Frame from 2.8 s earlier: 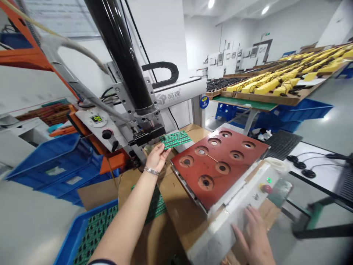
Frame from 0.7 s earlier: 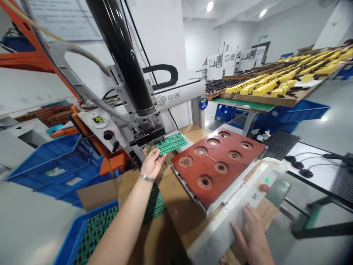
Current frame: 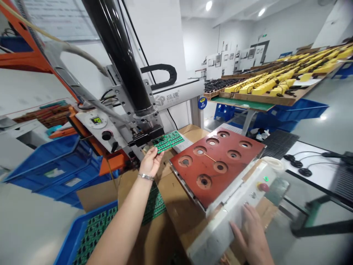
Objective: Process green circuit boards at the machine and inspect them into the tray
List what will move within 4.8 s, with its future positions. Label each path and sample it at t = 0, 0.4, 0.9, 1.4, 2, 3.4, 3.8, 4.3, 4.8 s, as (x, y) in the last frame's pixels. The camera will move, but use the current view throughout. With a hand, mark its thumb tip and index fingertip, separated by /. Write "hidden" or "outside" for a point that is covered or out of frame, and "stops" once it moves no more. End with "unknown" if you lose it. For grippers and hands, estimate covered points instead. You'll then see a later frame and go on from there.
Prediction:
green circuit board: (168, 141) (170, 141) (168, 144) (163, 148) (163, 149) (162, 146) (160, 146) (160, 151) (159, 150)
left hand: (152, 147)/(154, 144) (154, 146)/(156, 144) (153, 149)/(154, 147) (148, 154)/(149, 151) (147, 155)/(148, 152) (145, 152)/(147, 149) (144, 153)/(145, 150) (143, 158)/(144, 155) (143, 158)/(144, 156)

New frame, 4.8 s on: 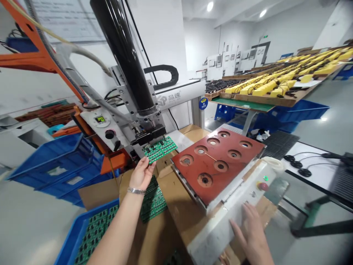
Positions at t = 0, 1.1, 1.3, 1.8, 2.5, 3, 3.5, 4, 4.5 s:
green circuit board: (161, 149) (157, 148) (158, 147) (157, 149) (140, 242) (153, 249) stops
green circuit board: (153, 206) (153, 206) (153, 206) (153, 206) (153, 206) (153, 206) (152, 210) (152, 167) (175, 142)
left hand: (145, 157)/(146, 154) (141, 156)/(142, 154) (143, 155)/(144, 153) (142, 157)/(143, 155) (118, 255)/(121, 251) (133, 255)/(135, 250) (142, 213)/(143, 210) (134, 173)/(136, 170) (160, 145)/(161, 143)

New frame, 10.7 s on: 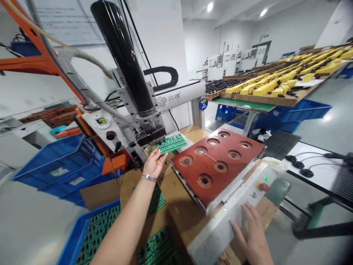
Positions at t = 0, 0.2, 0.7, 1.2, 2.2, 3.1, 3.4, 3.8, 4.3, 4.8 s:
green circuit board: (172, 144) (170, 142) (171, 141) (170, 143) (164, 147) stops
left hand: (156, 148)/(157, 145) (154, 147)/(155, 144) (154, 146)/(156, 143) (154, 147)/(155, 145) (147, 153)/(149, 151) stops

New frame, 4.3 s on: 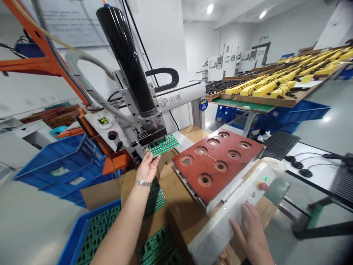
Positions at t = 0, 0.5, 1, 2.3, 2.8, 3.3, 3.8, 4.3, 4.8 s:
green circuit board: (164, 145) (164, 145) (163, 146) (160, 150) (160, 149) (159, 148) (159, 148) (158, 149) (149, 161)
left hand: (147, 152)/(148, 150) (148, 152)/(148, 149) (147, 153)/(147, 151) (145, 158)/(145, 155) (144, 157)/(145, 154) (142, 157)/(143, 154) (142, 155)/(143, 152) (142, 156)/(143, 153) (135, 172)/(136, 169)

